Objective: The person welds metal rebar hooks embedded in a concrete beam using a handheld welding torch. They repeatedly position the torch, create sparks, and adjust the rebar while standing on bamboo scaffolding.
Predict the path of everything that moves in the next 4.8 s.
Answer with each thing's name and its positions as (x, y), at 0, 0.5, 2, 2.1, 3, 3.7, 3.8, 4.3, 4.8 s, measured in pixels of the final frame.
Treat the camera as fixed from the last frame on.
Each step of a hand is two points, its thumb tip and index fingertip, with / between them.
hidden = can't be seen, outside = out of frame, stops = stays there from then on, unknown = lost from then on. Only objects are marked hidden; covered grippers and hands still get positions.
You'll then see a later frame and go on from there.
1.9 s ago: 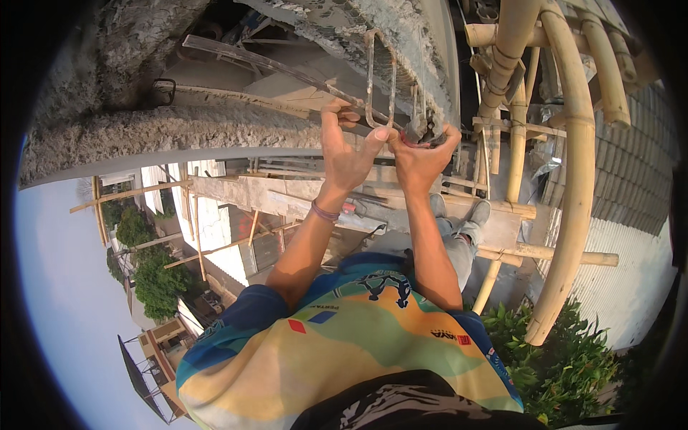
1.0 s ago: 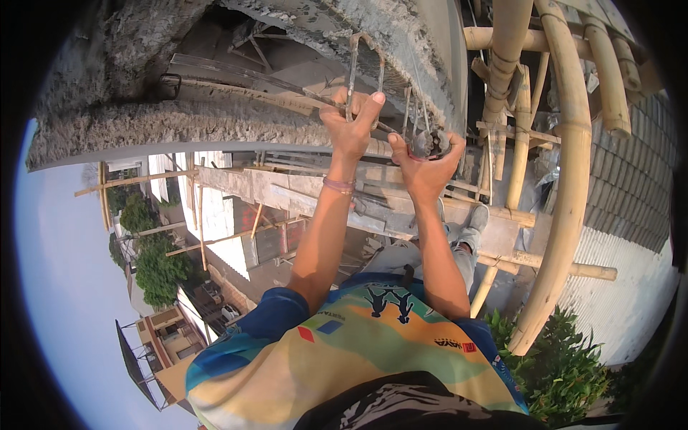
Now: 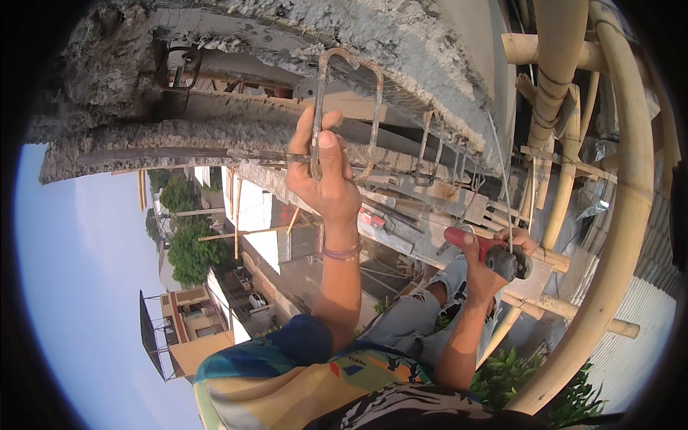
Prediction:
red welding electrode holder: (490, 254) (487, 255) (469, 229) (471, 230) (470, 235) (466, 233) (464, 230) (478, 217) (485, 229)
left hand: (321, 133)/(308, 107) (317, 139)/(302, 120) (331, 138)/(308, 116) (330, 139)/(308, 117) (331, 142)/(305, 122) (329, 139)/(306, 116) (328, 139)/(306, 118) (342, 135)/(319, 111) (332, 135)/(320, 107)
right hand: (463, 233)/(507, 240) (458, 239)/(500, 244) (431, 207)/(478, 210) (432, 208)/(479, 211) (433, 213)/(478, 215) (433, 216)/(475, 214) (433, 216)/(477, 211) (453, 198)/(494, 184) (465, 206)/(498, 195)

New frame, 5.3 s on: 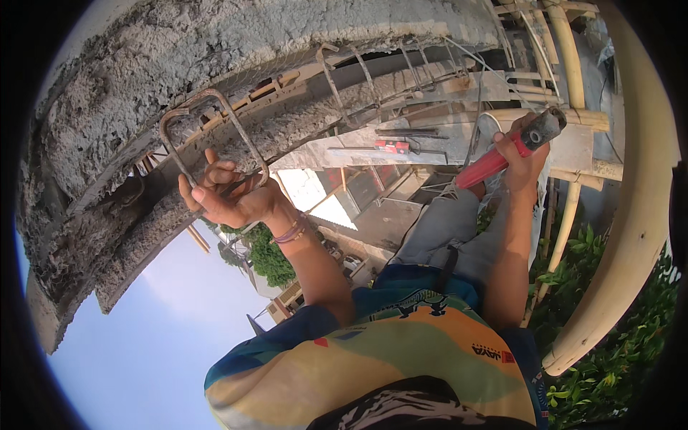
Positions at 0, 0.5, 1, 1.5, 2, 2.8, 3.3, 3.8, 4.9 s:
red welding electrode holder: (512, 148) (524, 187) (531, 194) (534, 191) (528, 194) (527, 194) (529, 197) (531, 195) (413, 136)
rectangular rebar stirrup: (214, 144) (210, 151) (208, 152) (221, 146) (224, 142) (228, 141) (216, 147) (213, 149) (230, 141)
long steel rebar rod: (258, 172) (253, 176) (262, 168) (203, 213) (220, 200) (221, 201) (258, 175) (256, 173) (214, 212)
left hand: (193, 196)/(180, 174) (192, 200)/(178, 179) (182, 204)/(175, 182) (214, 181)/(203, 166) (212, 182)/(201, 169) (212, 184)/(201, 170) (200, 190)/(187, 181) (194, 192)/(182, 178) (222, 175)/(212, 168)
right hand: (496, 135)/(515, 126) (538, 171)/(541, 173) (543, 178)/(545, 177) (553, 174)/(547, 179) (546, 179)/(546, 181) (543, 181)/(546, 182) (544, 184)/(547, 181) (547, 185)/(550, 178) (366, 130)/(417, 90)

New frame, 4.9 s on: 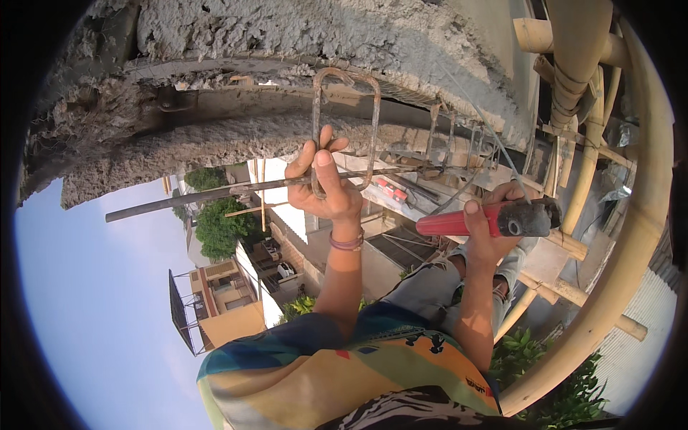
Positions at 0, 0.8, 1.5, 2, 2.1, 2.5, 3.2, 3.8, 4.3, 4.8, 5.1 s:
red welding electrode holder: (489, 220) (465, 142) (432, 118) (435, 118) (432, 119) (430, 119) (485, 217) (489, 199) (492, 232) (476, 209) (476, 208)
left hand: (319, 155)/(307, 140) (341, 146)/(331, 133) (345, 146)/(333, 131) (346, 153)/(335, 134) (349, 156)/(334, 136) (351, 154)/(337, 138) (343, 152)/(326, 135) (345, 155)/(328, 137) (342, 156)/(323, 137) stops
right hand: (465, 199)/(504, 191) (432, 134)/(493, 118) (428, 120)/(444, 100) (432, 119)/(448, 99) (425, 120)/(439, 99) (423, 119)/(437, 96) (451, 204)/(505, 194) (458, 192)/(506, 175) (483, 235)/(519, 200) (456, 205)/(481, 177) (453, 202)/(482, 174)

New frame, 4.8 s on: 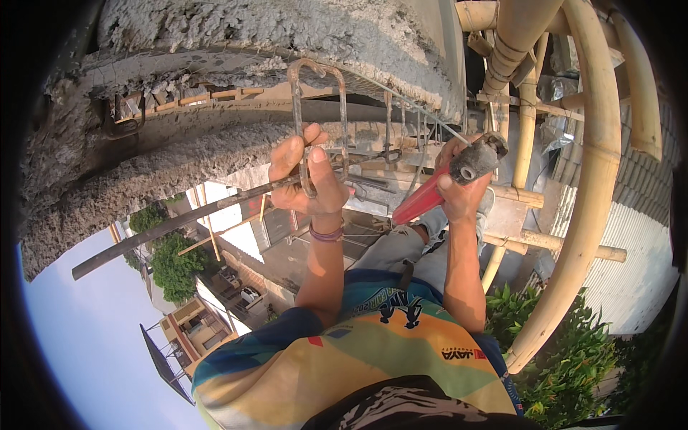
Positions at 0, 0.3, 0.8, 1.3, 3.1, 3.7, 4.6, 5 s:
red welding electrode holder: (451, 177) (450, 177) (447, 173) (446, 172) (453, 180) (442, 168) (437, 164) (437, 162)
right hand: (436, 177)/(446, 148) (431, 175)/(446, 146) (428, 170)/(451, 150) (428, 171)/(442, 140) (446, 173)/(465, 138) (417, 167)/(440, 134) (414, 158)/(437, 139) (413, 158)/(436, 133)

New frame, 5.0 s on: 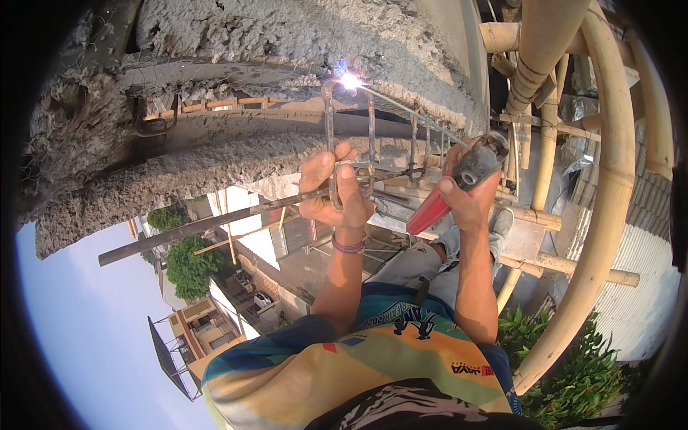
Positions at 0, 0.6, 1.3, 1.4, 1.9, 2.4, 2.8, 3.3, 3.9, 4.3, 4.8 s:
red welding electrode holder: (458, 184) (488, 204) (496, 253) (496, 250) (504, 206) (471, 174) (458, 168) (452, 168) (449, 169) stops
long steel rebar rod: (279, 203) (275, 199) (329, 102) (328, 101) (285, 146) (290, 184) stops
left hand: (343, 169)/(324, 153) (351, 166)/(334, 153) (375, 151)/(361, 139) (375, 153)/(360, 139) (360, 144)/(342, 126) (339, 154)/(324, 134) (336, 158)/(317, 135) (336, 158)/(318, 135) (337, 157)/(322, 135) stops
right hand: (435, 178)/(458, 155) (501, 195)/(501, 170) (517, 239)/(493, 225) (505, 237)/(492, 226) (496, 183)/(504, 167) (453, 155)/(472, 140) (435, 154)/(454, 142) (427, 154)/(447, 144) (425, 152)/(443, 145) stops

